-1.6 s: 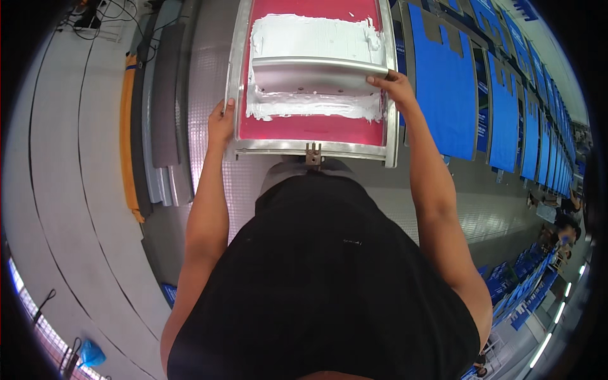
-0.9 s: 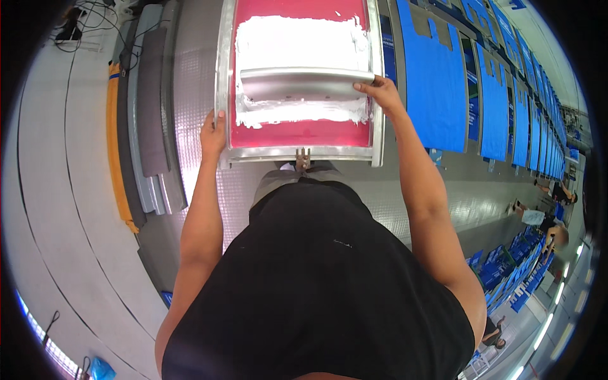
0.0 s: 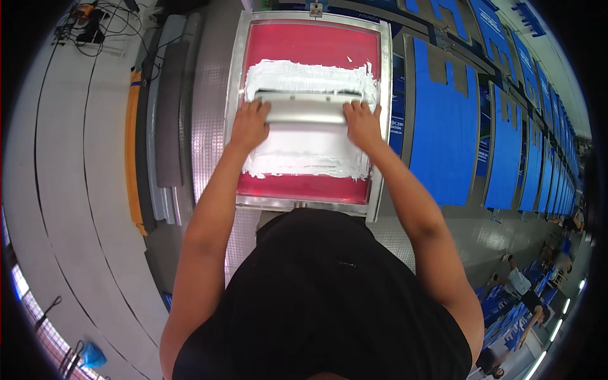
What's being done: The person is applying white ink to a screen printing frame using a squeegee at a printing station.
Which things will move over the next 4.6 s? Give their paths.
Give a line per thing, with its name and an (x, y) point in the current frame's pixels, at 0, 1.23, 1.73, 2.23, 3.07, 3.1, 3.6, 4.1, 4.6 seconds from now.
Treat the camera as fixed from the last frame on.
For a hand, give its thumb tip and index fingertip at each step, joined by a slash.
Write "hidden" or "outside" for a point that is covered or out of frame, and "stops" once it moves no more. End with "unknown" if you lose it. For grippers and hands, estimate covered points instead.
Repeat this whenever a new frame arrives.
aluminum-handled squeegee: (307, 109) (309, 123) (312, 86) (313, 94) (304, 173) (305, 180) (307, 73) (302, 58) (301, 138)
left hand: (263, 122)/(266, 105) (266, 129)/(263, 121) (273, 95)/(267, 88) (270, 104)/(269, 94) (263, 166)/(264, 155) (260, 183)/(265, 170) (265, 80)/(259, 65) (307, 214)/(307, 223) (308, 215)/(307, 225)
right hand: (356, 120)/(349, 108) (363, 132)/(355, 123) (364, 101)/(356, 90) (363, 110)/(354, 98) (359, 169)/(350, 157) (356, 185)/(348, 173) (362, 81)/(352, 69) (353, 68)/(343, 58) (341, 148)/(327, 133)

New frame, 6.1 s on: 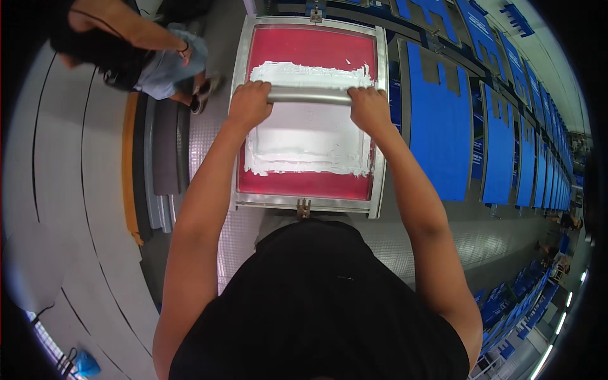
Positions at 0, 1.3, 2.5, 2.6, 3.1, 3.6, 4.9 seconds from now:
aluminum-handled squeegee: (310, 96) (309, 137) (308, 148) (309, 174) (305, 69) (299, 62) (313, 134)
left hand: (265, 102)/(267, 93) (270, 141)/(268, 134) (268, 151)/(269, 142) (267, 177)/(273, 167) (271, 65)/(259, 49) (308, 217)/(309, 224) (222, 157)/(219, 156)
right hand: (357, 102)/(354, 99) (356, 148)/(349, 136) (357, 156)/(348, 147) (352, 180)/(346, 171) (357, 79)/(347, 69) (338, 68)/(328, 56) (355, 148)/(358, 140)

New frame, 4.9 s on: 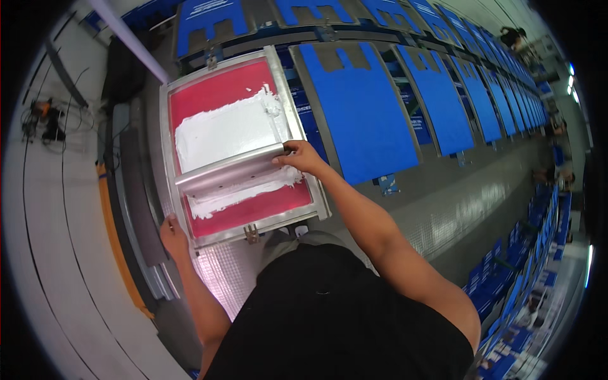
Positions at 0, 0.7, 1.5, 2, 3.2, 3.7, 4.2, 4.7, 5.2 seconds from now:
metal screen printing frame with red mesh: (237, 145) (340, 121) (359, 116) (355, 116) (360, 112) stops
aluminum-handled squeegee: (234, 168) (353, 144) (368, 133) (366, 133) (370, 132) (386, 172) (367, 130) (356, 101) (356, 96)
left hand: (172, 216)/(172, 216) (275, 178)/(267, 174) (307, 162)/(296, 164) (305, 167)/(295, 166) (342, 153)/(339, 136) (357, 193)/(356, 177) (339, 145)/(335, 136) (334, 111)/(324, 105) (334, 106)/(325, 101)
right hand: (274, 164)/(277, 155) (397, 144)/(394, 136) (406, 128)/(401, 121) (403, 127)/(399, 121) (402, 131)/(397, 124) (415, 165)/(409, 158) (403, 126)/(392, 121) (390, 102)/(381, 96) (387, 97)/(379, 90)

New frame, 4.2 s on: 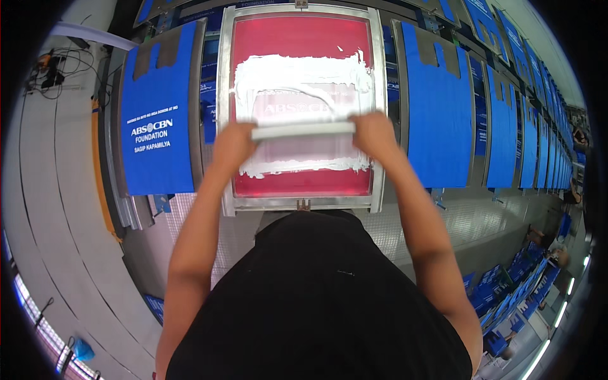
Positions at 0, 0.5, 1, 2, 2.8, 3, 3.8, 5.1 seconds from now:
metal screen printing frame with red mesh: (302, 103) (302, 103) (302, 103) (302, 103) (299, 103) (303, 100) (305, 103) (442, 128)
aluminum-handled squeegee: (303, 130) (301, 87) (304, 81) (305, 123) (287, 51) (292, 56) (308, 153) (442, 149)
left hand: (257, 142)/(256, 129) (262, 98)/(255, 87) (266, 91)/(259, 82) (260, 130)/(262, 120) (309, 215)/(310, 221) (314, 217)/(314, 230) (296, 206)/(287, 210) (380, 161)/(367, 153)
right hand: (361, 137)/(350, 124) (355, 98)/(347, 86) (356, 90)/(348, 77) (357, 132)/(350, 121) (334, 61)/(323, 46) (333, 61)/(321, 47) (362, 165)/(365, 149) (474, 159)/(472, 151)

